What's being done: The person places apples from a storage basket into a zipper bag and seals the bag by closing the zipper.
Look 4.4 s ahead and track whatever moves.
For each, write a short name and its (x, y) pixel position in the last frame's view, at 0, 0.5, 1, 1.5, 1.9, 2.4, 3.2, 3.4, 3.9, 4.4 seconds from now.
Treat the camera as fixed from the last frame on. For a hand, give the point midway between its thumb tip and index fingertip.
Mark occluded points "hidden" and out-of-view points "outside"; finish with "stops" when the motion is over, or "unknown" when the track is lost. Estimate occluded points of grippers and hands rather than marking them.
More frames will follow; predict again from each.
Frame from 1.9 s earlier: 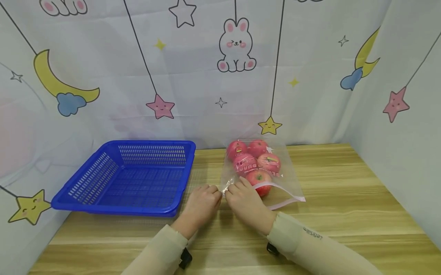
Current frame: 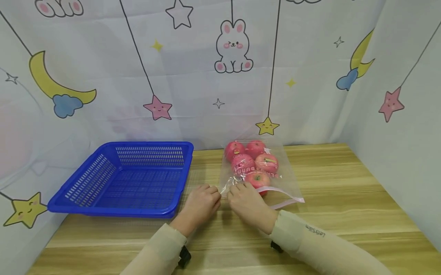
right hand: (229, 196) (231, 196) (233, 196) (236, 196) (237, 196) (241, 197) (250, 196) (252, 195) (256, 196) (263, 196)

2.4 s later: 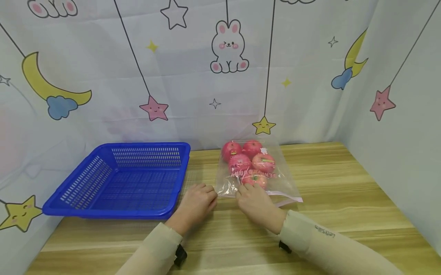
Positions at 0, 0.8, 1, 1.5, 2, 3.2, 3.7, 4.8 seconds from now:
right hand: (238, 196) (247, 195) (249, 195) (254, 196) (260, 195) (274, 194) (281, 195) (296, 197)

